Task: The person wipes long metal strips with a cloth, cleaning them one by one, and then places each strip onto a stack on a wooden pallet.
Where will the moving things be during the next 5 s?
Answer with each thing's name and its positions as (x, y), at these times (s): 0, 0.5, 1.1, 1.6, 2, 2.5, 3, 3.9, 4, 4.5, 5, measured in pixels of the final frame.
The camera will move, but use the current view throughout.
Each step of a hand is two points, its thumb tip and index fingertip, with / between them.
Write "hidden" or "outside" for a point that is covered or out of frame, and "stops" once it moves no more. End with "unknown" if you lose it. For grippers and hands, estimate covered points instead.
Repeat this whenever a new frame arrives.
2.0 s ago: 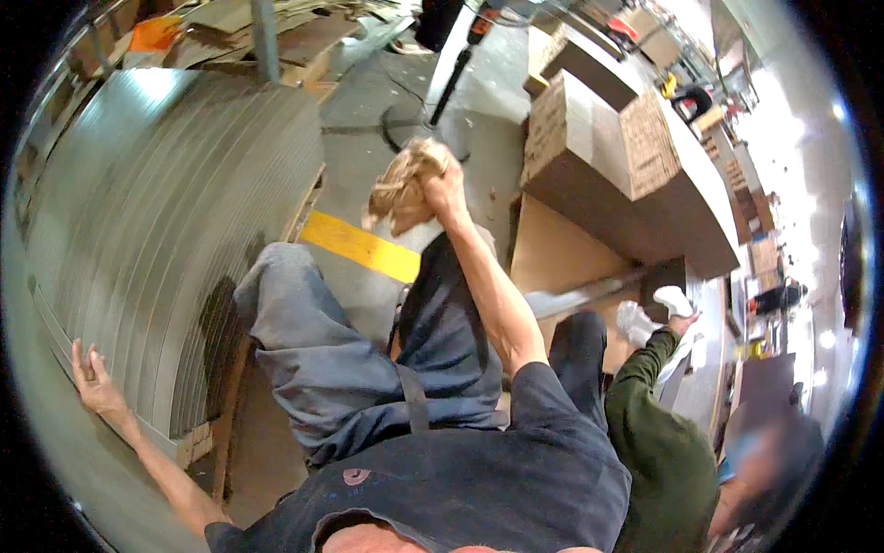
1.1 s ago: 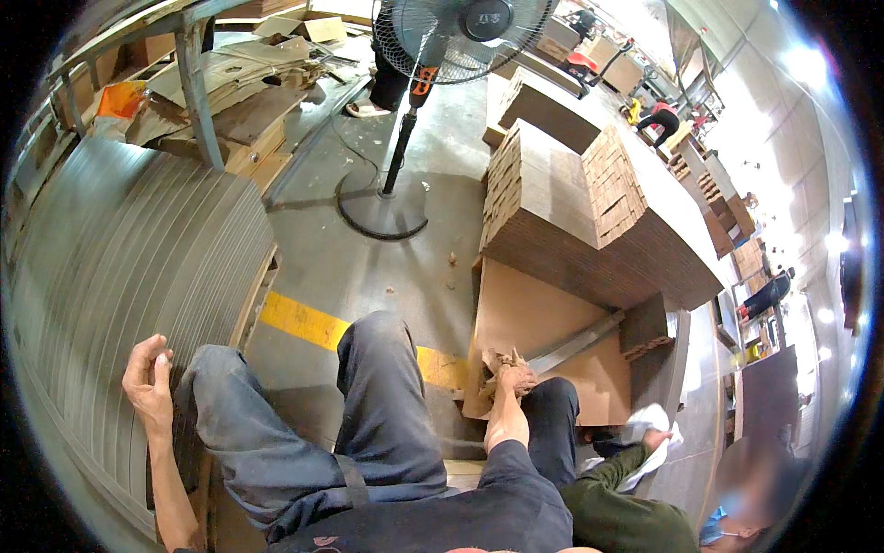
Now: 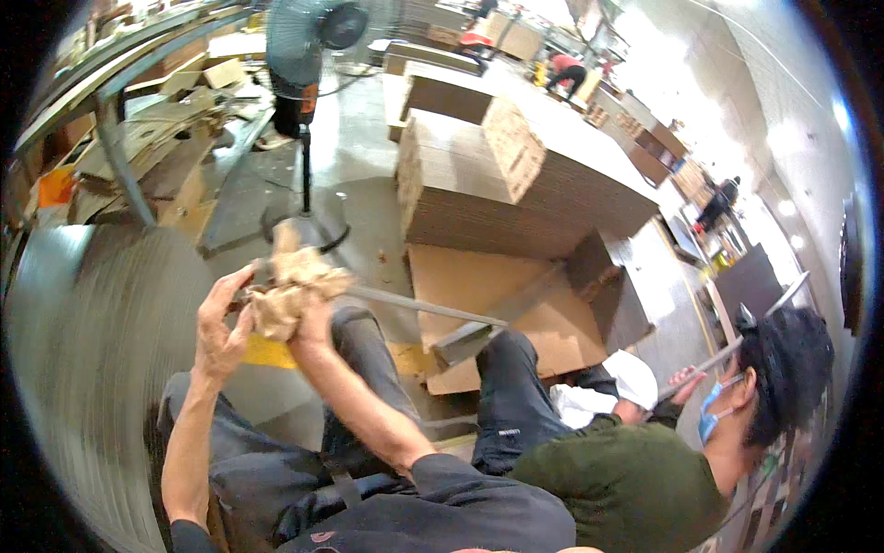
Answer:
tan cloth: (296, 288) (220, 329) (301, 272) (227, 305) (244, 306) (192, 332) (308, 281) (245, 314) (242, 307) (159, 381) (200, 334)
long gray strip: (376, 296) (312, 287) (252, 311) (250, 304) (219, 303) (151, 338) (96, 391) (120, 348) (136, 351) (154, 349) (117, 378)
left hand: (247, 304)/(246, 268) (192, 336)/(195, 311) (191, 317)/(198, 323) (184, 314)/(188, 321) (166, 313)/(149, 294) (78, 371)/(64, 362) unknown
right hand: (304, 279)/(301, 270) (213, 318)/(207, 310) (313, 249)/(303, 245) (227, 325)/(217, 297) (234, 315)/(236, 290) (194, 325)/(190, 304) (299, 281)/(306, 275) (245, 302)/(239, 292) (244, 299)/(241, 287) (170, 361)/(148, 336) (205, 323)/(196, 307)

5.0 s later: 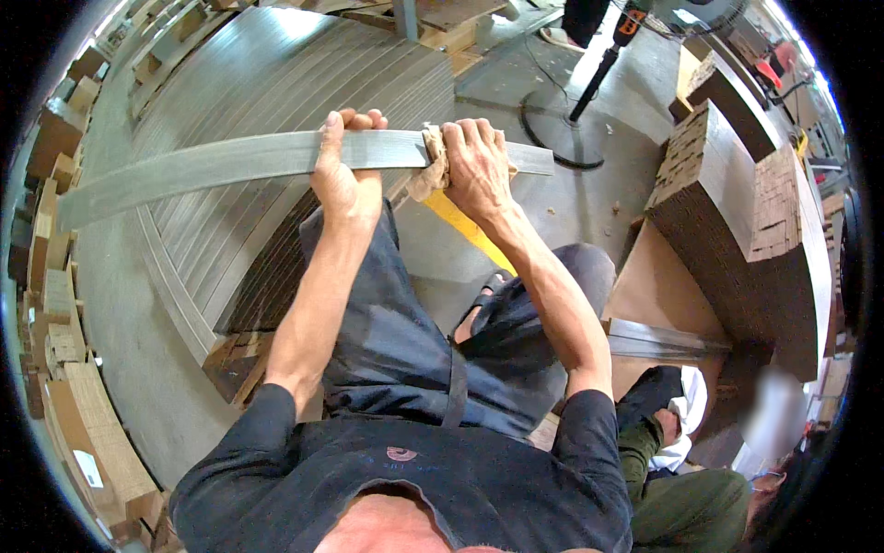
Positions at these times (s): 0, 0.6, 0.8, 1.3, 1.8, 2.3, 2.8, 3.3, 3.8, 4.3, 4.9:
tan cloth: (432, 163) (509, 163) (500, 157) (409, 130) (555, 153) (514, 151) (605, 154) (399, 82) (406, 125) (479, 147) (480, 155)
long gray strip: (311, 152) (145, 116) (233, 81) (366, 207) (343, 201) (449, 172) (418, 222) (264, 275) (134, 292) (156, 261) (166, 254)
left hand: (332, 116)/(351, 117) (115, 33)/(136, 23) (274, 72)/(276, 57) (387, 232)/(383, 216) (322, 253)/(322, 217) (375, 258)/(375, 189) (331, 307)/(319, 259) (294, 342)/(267, 319) (145, 291)/(144, 296) (165, 260)/(165, 267) (178, 262)/(161, 251)
right hand: (446, 157)/(447, 136) (503, 152)/(507, 144) (500, 143)/(509, 137) (398, 157)/(403, 125) (554, 129)/(560, 123) (514, 131)/(520, 118) (613, 119)/(601, 109) (400, 49)/(418, 28) (396, 99)/(412, 83) (456, 129)/(465, 119) (470, 142)/(479, 133)

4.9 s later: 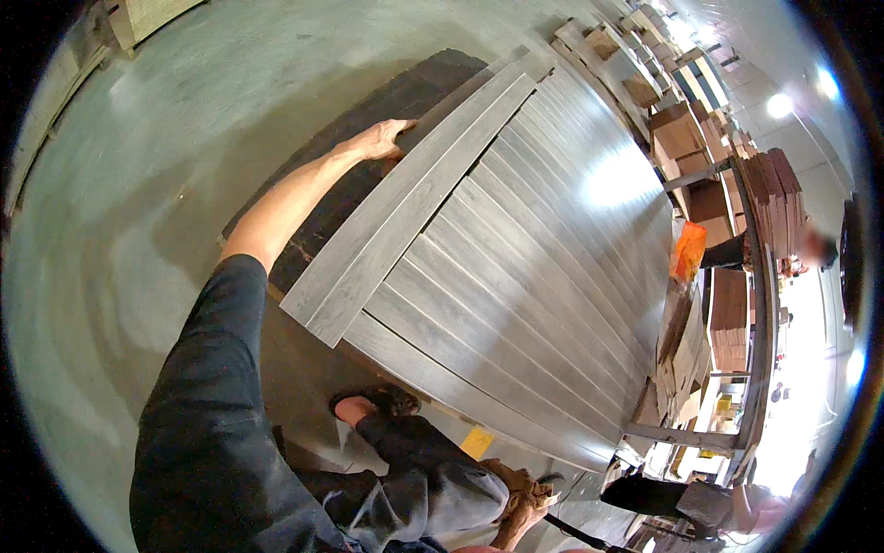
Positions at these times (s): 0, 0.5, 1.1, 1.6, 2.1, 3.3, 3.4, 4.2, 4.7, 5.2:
tan cloth: (517, 492) (513, 506) (525, 537) outside outside (483, 516) (483, 515) (519, 514) (521, 542) (538, 511)
long gray strip: hidden hidden hidden hidden outside (490, 501) (494, 502) (489, 508) (486, 491) (530, 482)
left hand: (407, 155)/(422, 123) (415, 130)/(425, 132) (414, 127)/(427, 108) (487, 454)/(506, 461) (488, 481)/(503, 489) (498, 519)/(507, 518) (495, 523)/(510, 517) (491, 512)/(502, 512) (499, 512)/(512, 506) (540, 538)/(551, 531)
right hand: (528, 485)/(534, 488) (517, 492)/(526, 491) (531, 541)/(543, 538) outside outside (503, 517)/(505, 502) (505, 515)/(503, 501) (534, 517)/(533, 501) (537, 552)/(539, 547) (512, 514)/(534, 519)

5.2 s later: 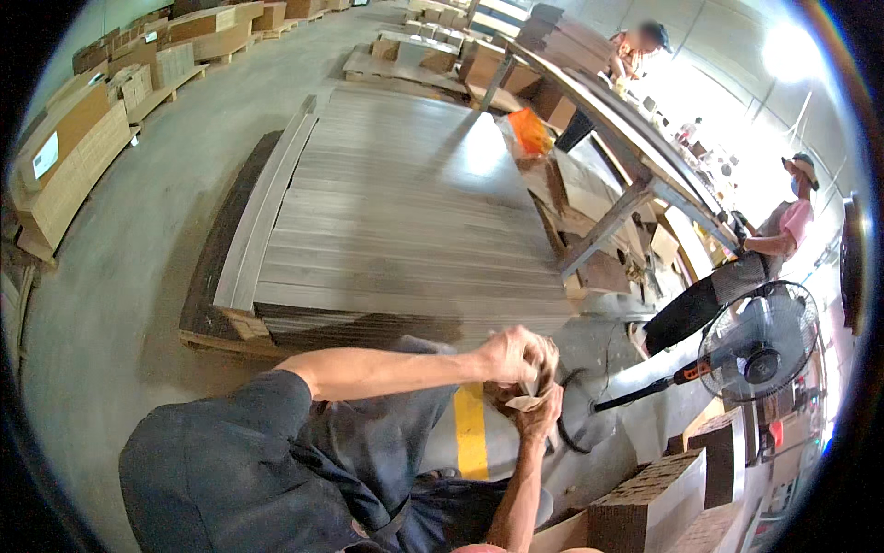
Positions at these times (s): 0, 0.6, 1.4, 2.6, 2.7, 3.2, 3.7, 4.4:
tan cloth: (536, 373) (484, 368) (556, 435) (550, 352) (545, 344) (536, 353) (539, 339) (582, 457)
long gray strip: (539, 376) (488, 342) (411, 266) (513, 329) (534, 329) (539, 343) (510, 317) (455, 295)
left hand: (535, 378)/(542, 368) (487, 309)/(493, 284) (421, 234)/(433, 261) (525, 359)/(521, 361) (523, 381)/(517, 382) (523, 407)/(526, 400) (523, 271)/(518, 249) (367, 207)/(366, 192)
right hand: (515, 392)/(542, 384) (492, 373)/(517, 357) (551, 421)/(554, 416) (550, 355)/(559, 336) (567, 322)/(575, 306) (575, 333)/(581, 320) (516, 340)/(532, 322) (600, 430)/(614, 418)

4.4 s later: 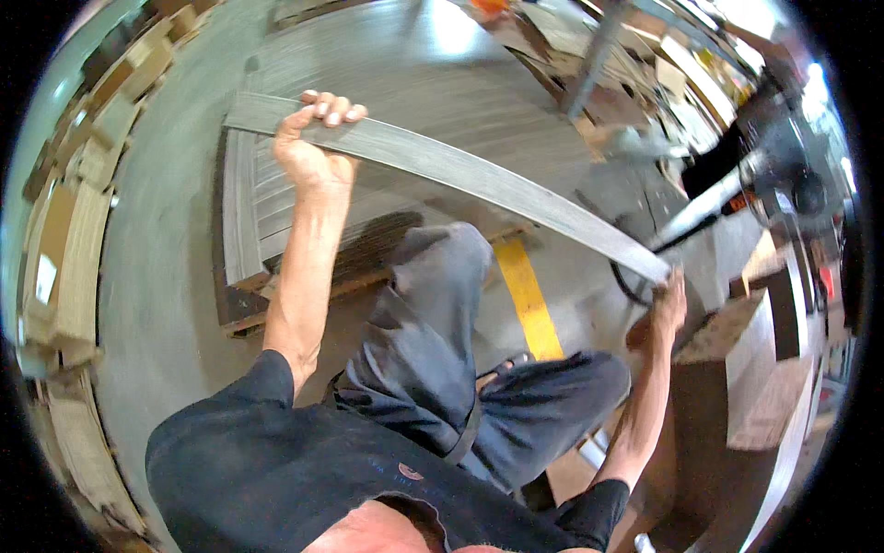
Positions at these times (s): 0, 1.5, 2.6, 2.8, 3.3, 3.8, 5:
tan cloth: (649, 321) (658, 289) (594, 287) (595, 301) (595, 311) (595, 327) (623, 296)
long gray strip: (470, 174) (475, 256) (219, 166) (234, 154) (248, 167) (247, 161) hidden
left hand: (315, 112)/(311, 100) (347, 266)/(358, 227) (227, 166)/(218, 173) (240, 152)/(233, 161) (240, 157)/(237, 159) (247, 174)/(243, 151) (319, 142)/(323, 124)
right hand: (661, 287)/(673, 271) (701, 271)/(678, 244) (588, 248)/(592, 234) (585, 262)/(590, 247) (575, 275)/(579, 263) (574, 282)/(578, 272) (647, 299)/(652, 290)

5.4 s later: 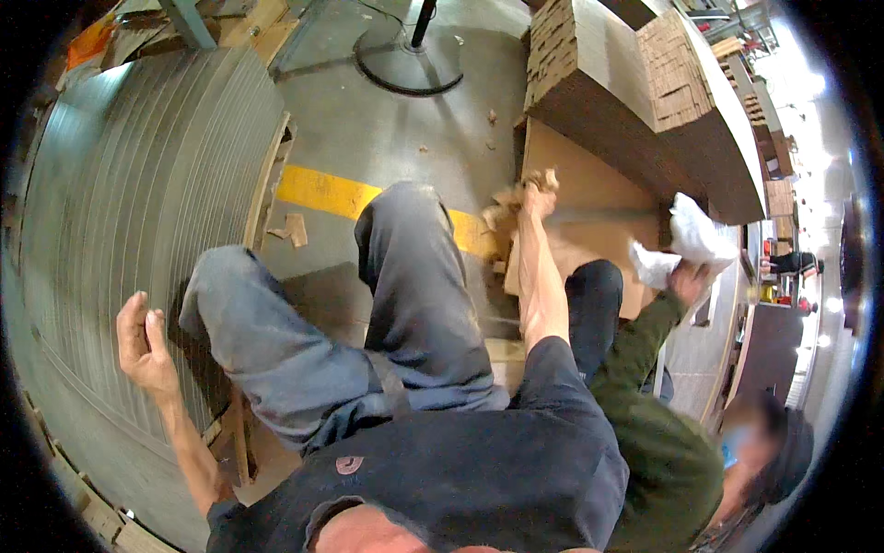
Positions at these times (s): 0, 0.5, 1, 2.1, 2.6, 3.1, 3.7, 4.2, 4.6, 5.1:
tan cloth: (522, 198) (514, 221) (400, 113) (402, 44) outside (313, 113) (361, 106) (485, 131) (154, 209) (332, 142)
long gray strip: (594, 216) (594, 216) (504, 131) (182, 148) (260, 22) (298, 76) (129, 271) (82, 364) (110, 491) (251, 179)
left hand: (143, 329)/(132, 307) (164, 300)/(160, 277) (264, 139)/(272, 112) (202, 62)/(206, 53) (319, 38)/(278, 18) (256, 100)/(205, 53) unknown
right hand: (518, 172)/(525, 176) (522, 205)/(543, 223) (436, 99)/(424, 93) (449, 1)/outside outside (294, 104)/(293, 95) (338, 142)/(344, 122) (458, 99)/(454, 85) (188, 267)/(150, 212) (301, 176)/(292, 137)

